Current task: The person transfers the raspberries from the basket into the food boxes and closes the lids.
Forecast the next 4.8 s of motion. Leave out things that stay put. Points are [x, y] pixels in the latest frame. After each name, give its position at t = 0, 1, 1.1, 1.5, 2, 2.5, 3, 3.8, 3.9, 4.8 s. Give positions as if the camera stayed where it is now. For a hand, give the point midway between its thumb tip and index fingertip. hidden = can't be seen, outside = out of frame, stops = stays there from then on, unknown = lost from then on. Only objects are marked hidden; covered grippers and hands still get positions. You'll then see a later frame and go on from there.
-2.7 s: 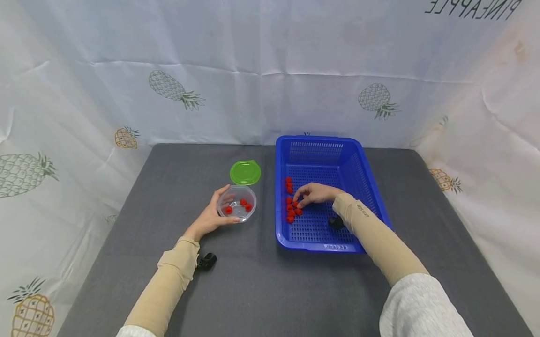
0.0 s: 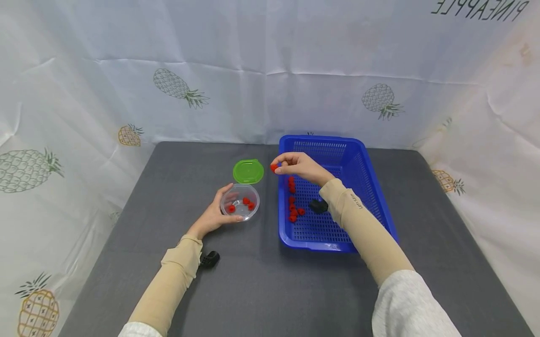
red raspberry: [274, 167] [239, 162] [237, 162] [229, 166] [225, 174] [230, 187] [233, 193] [240, 213] stops
right hand: [274, 169] [238, 162] [236, 163] [229, 167] [225, 177] [229, 188] stops

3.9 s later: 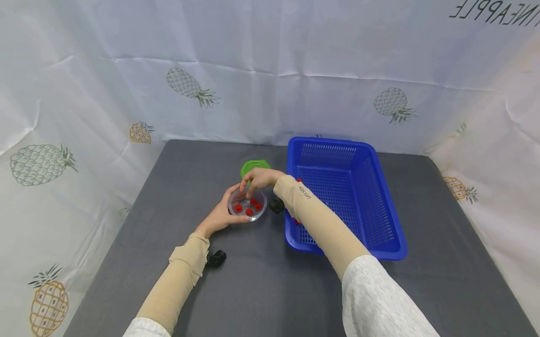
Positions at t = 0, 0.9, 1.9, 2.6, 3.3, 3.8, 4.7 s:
right hand: [242, 195] [240, 192] [274, 172] [300, 175] [303, 186] [300, 190] [300, 195]

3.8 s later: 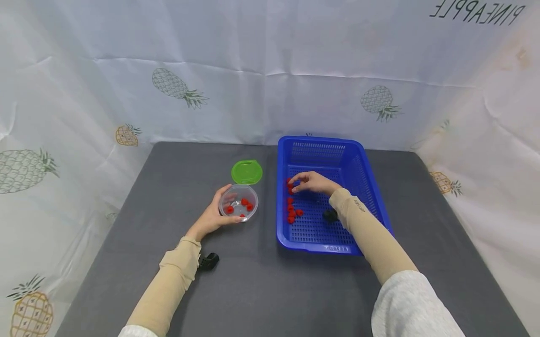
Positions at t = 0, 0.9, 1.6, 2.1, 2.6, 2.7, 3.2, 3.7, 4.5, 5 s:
red raspberry: [290, 190] [293, 192] [293, 193] [293, 194] [292, 189] [293, 188] [299, 184] [300, 182] [294, 174] [282, 170]
right hand: [291, 189] [291, 194] [291, 195] [292, 196] [291, 192] [292, 191] [298, 186] [299, 184] [292, 177] [280, 172]

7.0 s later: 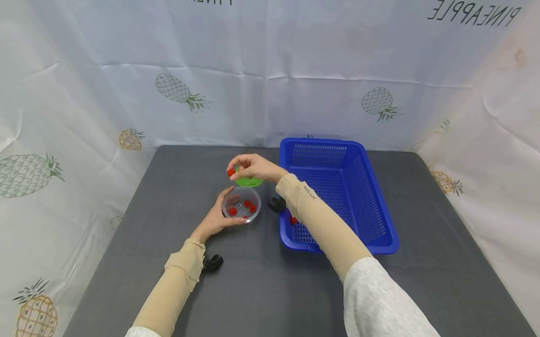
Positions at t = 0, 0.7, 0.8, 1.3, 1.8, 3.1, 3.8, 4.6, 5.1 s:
red raspberry: [231, 172] [234, 189] [235, 191] [239, 196] [242, 208] stops
right hand: [228, 174] [231, 193] [232, 194] [236, 198] [236, 198] [235, 189] [262, 178] [289, 180] [296, 185]

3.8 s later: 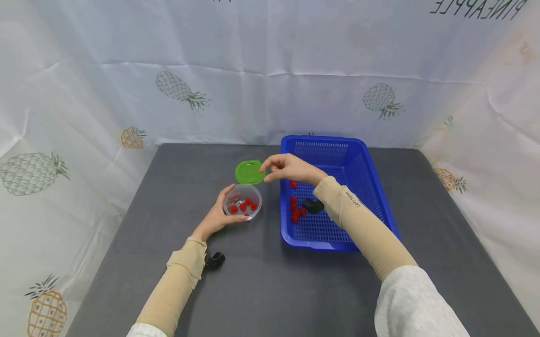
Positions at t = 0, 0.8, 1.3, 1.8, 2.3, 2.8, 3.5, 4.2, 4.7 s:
right hand: [262, 176] [290, 178] [297, 183] [297, 195] [296, 201] [295, 199] [293, 200] [295, 199] [295, 195]

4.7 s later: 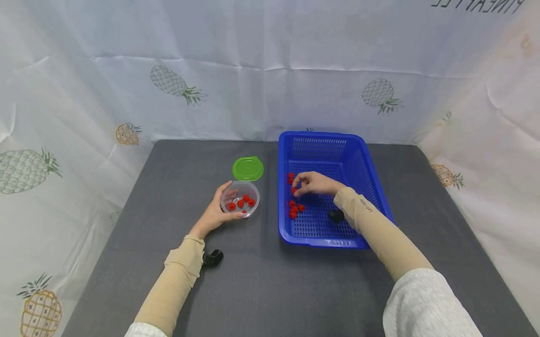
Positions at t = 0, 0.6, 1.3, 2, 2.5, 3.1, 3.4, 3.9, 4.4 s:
red raspberry: [294, 190] [291, 177] [283, 166] [251, 163] [237, 168] [230, 178] [232, 183] [234, 188] [235, 199]
right hand: [294, 192] [293, 181] [283, 168] [250, 163] [236, 169] [229, 180] [231, 185] [232, 189] [232, 190]

